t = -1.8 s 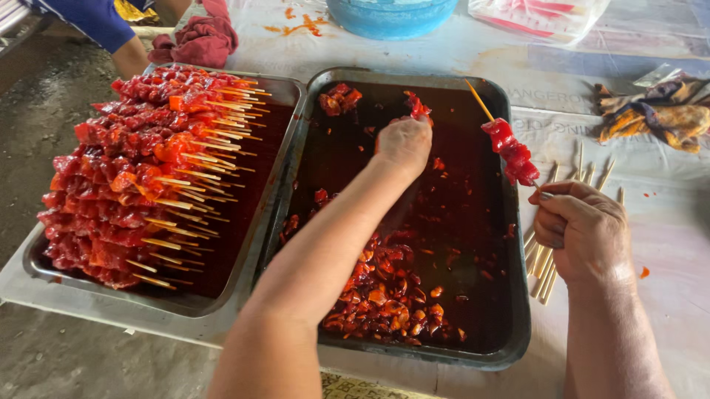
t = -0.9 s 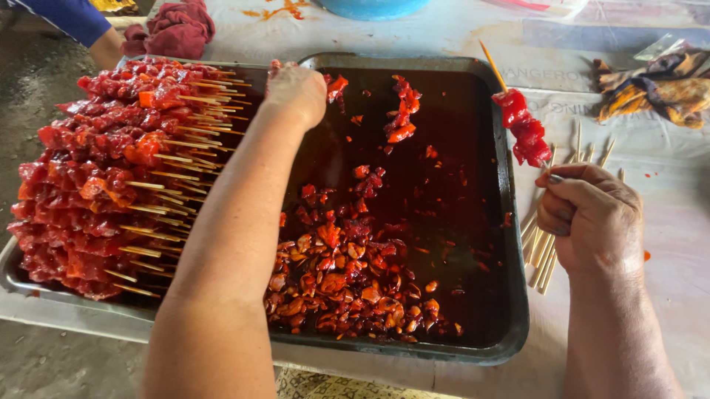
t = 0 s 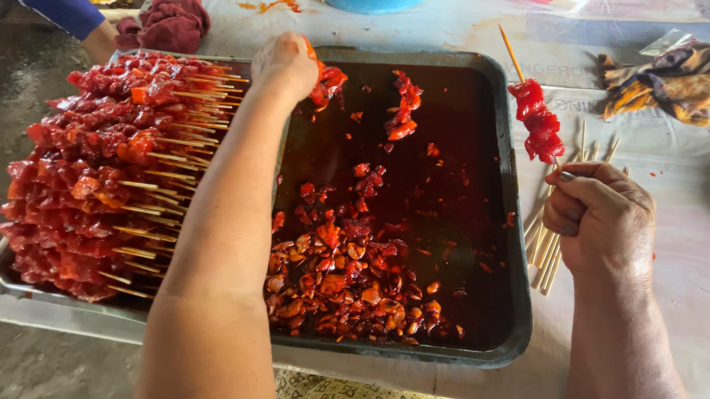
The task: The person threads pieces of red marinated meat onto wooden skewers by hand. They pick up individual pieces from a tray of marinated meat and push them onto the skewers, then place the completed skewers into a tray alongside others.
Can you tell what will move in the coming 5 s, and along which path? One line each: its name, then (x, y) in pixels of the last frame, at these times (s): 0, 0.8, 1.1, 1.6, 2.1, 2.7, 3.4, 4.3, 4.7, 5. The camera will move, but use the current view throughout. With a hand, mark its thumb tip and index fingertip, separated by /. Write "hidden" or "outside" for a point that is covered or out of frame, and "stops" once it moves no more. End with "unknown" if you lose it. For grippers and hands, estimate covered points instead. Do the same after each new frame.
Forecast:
left hand: (306, 60)/(308, 61) (303, 31)/(315, 40) (303, 28)/(311, 38) (304, 68)/(311, 54) (308, 62)/(319, 50) (316, 48)/(323, 43) (401, 120)/(395, 115) (343, 71)/(341, 66) (413, 112)/(400, 110) (387, 108)/(385, 112)

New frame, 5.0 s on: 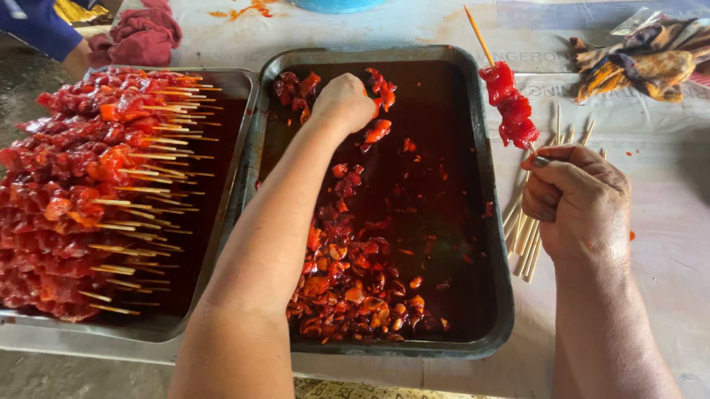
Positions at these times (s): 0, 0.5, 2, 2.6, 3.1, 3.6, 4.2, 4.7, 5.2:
wooden skewer with red meat: (510, 105) (511, 105) (463, 138) (460, 132) (465, 132) (414, 169) (374, 209) (377, 204) (377, 203)
left hand: (358, 109)/(357, 113) (305, 76)/(294, 69) (312, 116)/(318, 104) (273, 214)/(289, 201) (305, 236)/(306, 229) (271, 158)/(280, 152) (267, 149)/(279, 137) (272, 155)/(282, 143) (289, 158)/(297, 148)
right hand: (541, 165)/(536, 162) (542, 164)/(538, 161) (511, 186)/(504, 179) (511, 184)/(504, 178) (515, 187)/(508, 180) (471, 212)/(462, 208) (432, 238)/(423, 236) (432, 231)/(425, 232) (433, 229)/(426, 229)

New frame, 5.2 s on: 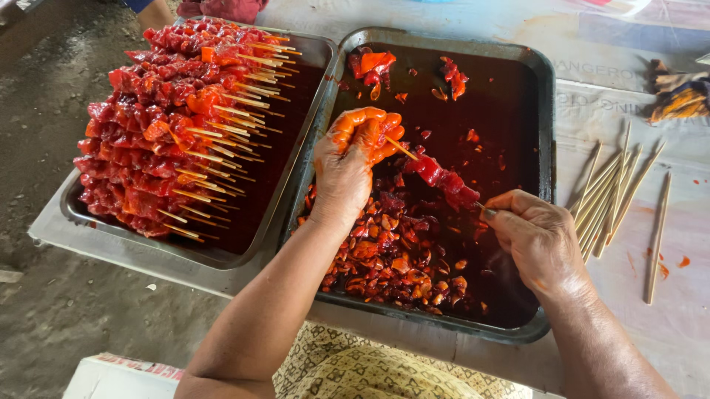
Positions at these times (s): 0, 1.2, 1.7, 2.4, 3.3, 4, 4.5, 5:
wooden skewer with red meat: (442, 181) (429, 188) (422, 193) (438, 170) (465, 146) (461, 158) (450, 171) (451, 173)
orange-red marinated meat piece: (377, 131) (380, 151) (398, 162) (414, 146) (447, 123) (439, 136) (425, 153) (426, 152)
dark red marinated meat piece: hidden hidden hidden hidden (384, 173) (365, 99) (366, 126) (369, 121)
left hand: (375, 123)/(381, 115) (366, 119)/(387, 127) (383, 134)/(404, 143) (358, 114)/(389, 122) (377, 159)/(386, 158) (343, 73)/(354, 69) (355, 102)/(368, 106) (361, 113)/(366, 100)
right hand: (492, 211)/(484, 211) (476, 219)/(468, 217) (469, 227)/(457, 227) (493, 211)/(482, 210) (519, 198)/(512, 192) (515, 201)/(507, 200) (503, 210)/(495, 207) (505, 209)/(496, 208)

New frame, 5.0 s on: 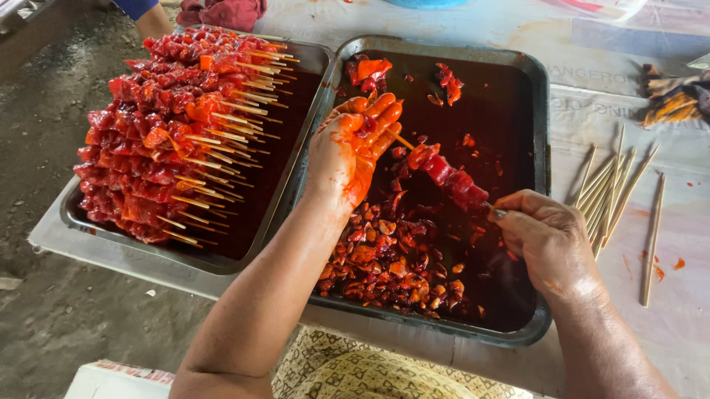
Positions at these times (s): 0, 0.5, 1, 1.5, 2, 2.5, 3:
wooden skewer with red meat: (447, 176) (445, 179) (443, 180) (439, 178) (432, 182) stops
orange-red marinated meat piece: (422, 156) (418, 161) (415, 163) (414, 160) stops
dark red marinated meat piece: (365, 126) (373, 135) (378, 134) (383, 136) (380, 144) (389, 153) (386, 138)
left hand: (357, 119)/(361, 106) (370, 128)/(375, 109) (377, 123)/(387, 113) (378, 121)/(393, 110) (369, 114)/(384, 116) (378, 124)/(397, 127) (364, 114)/(399, 118)
right hand: (500, 212)/(492, 211) (500, 214)/(490, 211) (499, 214)/(490, 212) (490, 213)/(483, 214) (481, 219)/(476, 216) stops

